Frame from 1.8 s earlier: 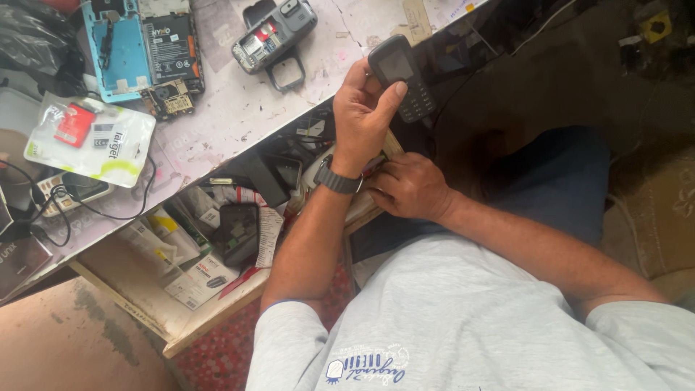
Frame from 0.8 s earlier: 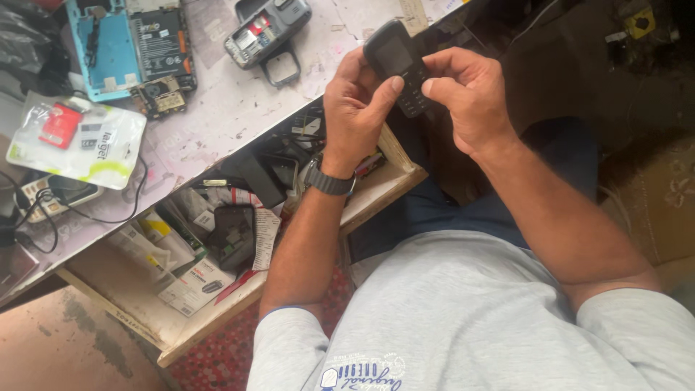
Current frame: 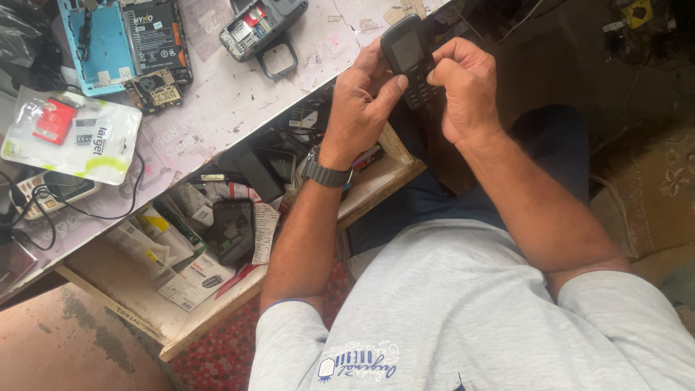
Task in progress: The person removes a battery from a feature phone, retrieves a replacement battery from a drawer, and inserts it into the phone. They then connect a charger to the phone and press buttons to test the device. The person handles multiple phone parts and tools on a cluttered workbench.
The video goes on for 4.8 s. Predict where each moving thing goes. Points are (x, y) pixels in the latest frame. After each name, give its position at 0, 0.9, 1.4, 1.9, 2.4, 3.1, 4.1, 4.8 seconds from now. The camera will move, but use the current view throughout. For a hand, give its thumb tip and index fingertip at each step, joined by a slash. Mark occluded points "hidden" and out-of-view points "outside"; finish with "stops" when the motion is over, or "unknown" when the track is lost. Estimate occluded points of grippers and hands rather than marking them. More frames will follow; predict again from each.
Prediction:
black feature phone: (410, 62) (411, 64) (412, 65) (412, 64) (409, 62) (398, 55) (390, 56) (404, 61)
left hand: (404, 81)/(399, 33) (403, 82)/(398, 35) (404, 83)/(399, 34) (405, 83)/(401, 37) (401, 79)/(396, 33) (390, 70)/(367, 16) (386, 77)/(360, 23) (400, 74)/(383, 23)
right hand: (435, 73)/(433, 66) (434, 73)/(431, 68) (434, 74)/(430, 70) (435, 74)/(433, 69) (429, 76)/(426, 66) (410, 120)/(445, 71) (359, 179)/(363, 172) (359, 176)/(364, 169)

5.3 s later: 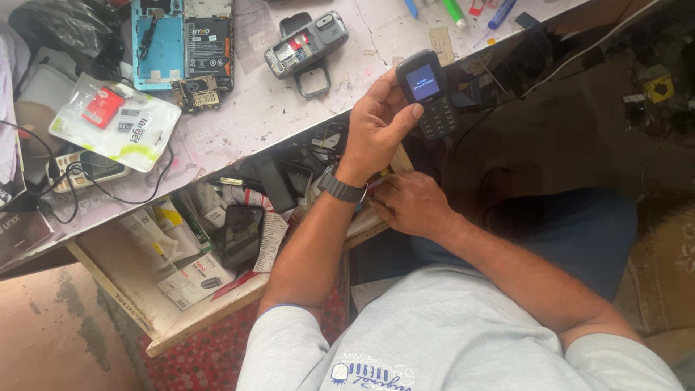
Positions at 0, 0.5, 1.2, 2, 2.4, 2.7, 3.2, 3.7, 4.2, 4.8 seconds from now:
black feature phone: (427, 95) (396, 78) (402, 78) (403, 79) stops
left hand: (419, 110)/(412, 64) (390, 92)/(375, 43) (392, 92)/(382, 41) (395, 93)/(384, 45) (393, 94)/(383, 46) (393, 94)/(382, 46) stops

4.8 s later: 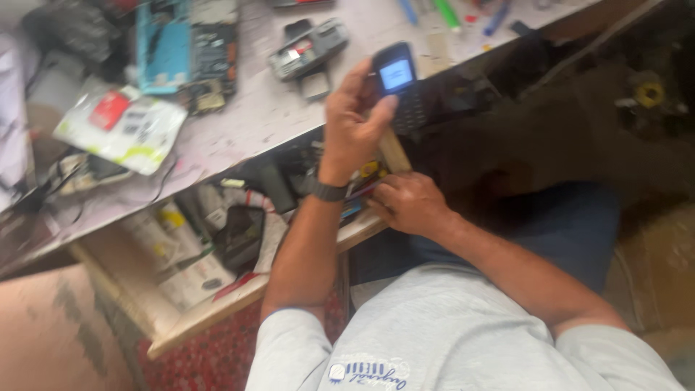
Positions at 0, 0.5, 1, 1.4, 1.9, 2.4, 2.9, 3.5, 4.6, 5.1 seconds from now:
black feature phone: (399, 87) (391, 90) (399, 88) (400, 84) (401, 85) (401, 85) (402, 85) (401, 85) (399, 87) (384, 89)
black charger cable: hidden hidden hidden hidden hidden hidden hidden hidden (434, 133) (419, 158)
left hand: (392, 100)/(381, 57) (384, 102)/(371, 60) (392, 102)/(379, 59) (395, 98)/(382, 55) (395, 99)/(383, 54) (395, 99)/(385, 55) (395, 99)/(385, 57) (395, 99)/(385, 56) (392, 100)/(377, 63) (388, 93)/(410, 65)
right hand: (371, 203)/(380, 197) (371, 207)/(382, 202) (373, 206)/(384, 201) (373, 204)/(381, 199) (373, 203)/(381, 196) (373, 203)/(381, 196) (372, 203)/(381, 197) (372, 203)/(381, 197) (421, 131)/(437, 123) (408, 154)/(415, 142)

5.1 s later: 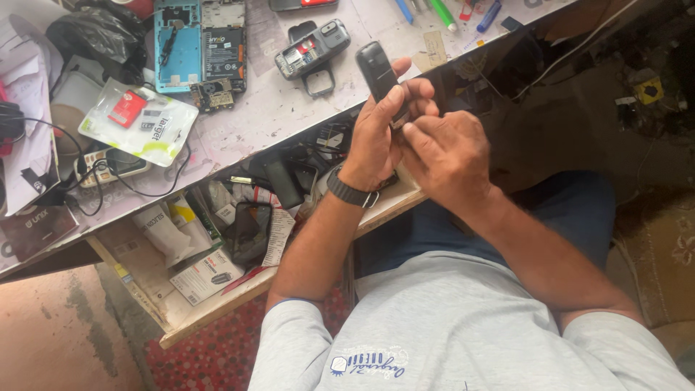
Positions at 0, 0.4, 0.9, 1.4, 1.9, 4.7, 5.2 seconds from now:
black feature phone: (384, 83) (411, 96) (417, 98) (418, 98) (423, 107) (414, 95) (415, 97)
black battery with yellow sticker: hidden (410, 112) (416, 114) (417, 114) (421, 122) (416, 108) (417, 110)
metal tweezers: (419, 7) (419, 7) hidden hidden hidden outside (464, 67)
black charger cable: (419, 148) (409, 166) (410, 166) (412, 166) (414, 172) (416, 156) (417, 152)
left hand: (389, 86)/(408, 60) (383, 86)/(430, 96) (393, 89)/(436, 114) (398, 89)/(435, 110) (408, 94)/(441, 114) (402, 83)/(438, 79) (397, 83)/(436, 81)
right hand: (409, 142)/(415, 130) (425, 109)/(424, 83) (426, 107)/(424, 92) (426, 103)/(427, 92) (430, 114)/(434, 96) outside (435, 79)/(442, 68)

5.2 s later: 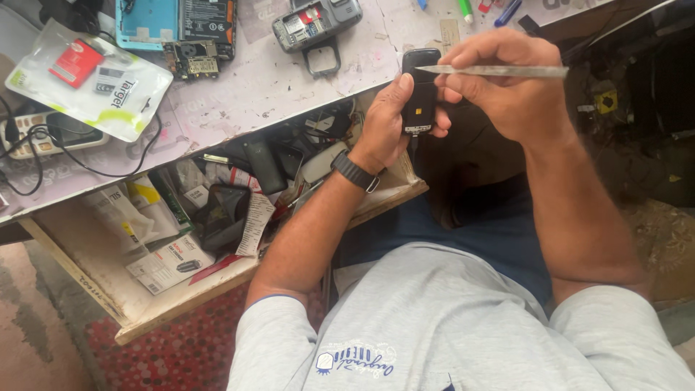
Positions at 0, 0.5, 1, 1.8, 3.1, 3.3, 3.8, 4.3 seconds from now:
black feature phone: (419, 90) (417, 92) (414, 100) (414, 99) (416, 99) (418, 100) (427, 101) (425, 106)
black battery with yellow sticker: (419, 104) (415, 107) (409, 115) (410, 117) (453, 90) (449, 81) (395, 10) (395, 10)
metal tweezers: (491, 71) (487, 84) (484, 72) hidden (431, 13) stops
black charger cable: (414, 149) (403, 157) (389, 159) (396, 163) (406, 168) stops
left hand: (403, 73)/(441, 75) (400, 72)/(436, 81) (410, 78)/(432, 92) (412, 91)/(436, 76) (388, 75)/(434, 82) (392, 75)/(436, 81) (436, 102)/(443, 92) (438, 102)/(446, 91)
right hand: (451, 76)/(461, 66) (453, 90)/(461, 85) (451, 84)/(461, 83) (444, 26)/(456, 26) (474, 72)/(450, 72) (470, 65)/(448, 66) outside outside

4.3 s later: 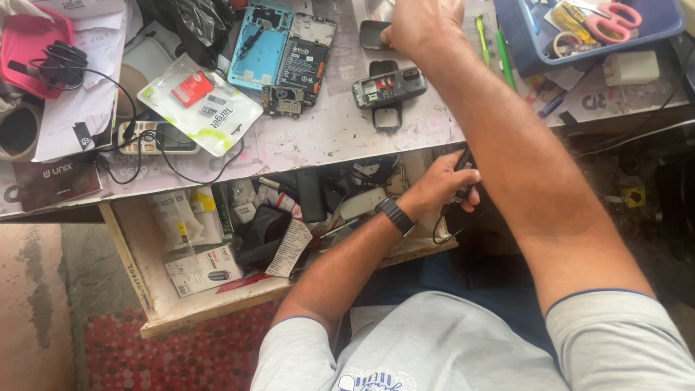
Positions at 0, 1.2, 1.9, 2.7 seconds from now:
left hand: (479, 173)/(487, 164) (443, 149)/(487, 158) (451, 151)/(476, 177) (447, 154)/(485, 158)
right hand: (370, 33)/(398, 14) (482, 186)/(490, 177) (469, 180)/(471, 177) (463, 189)/(501, 177)

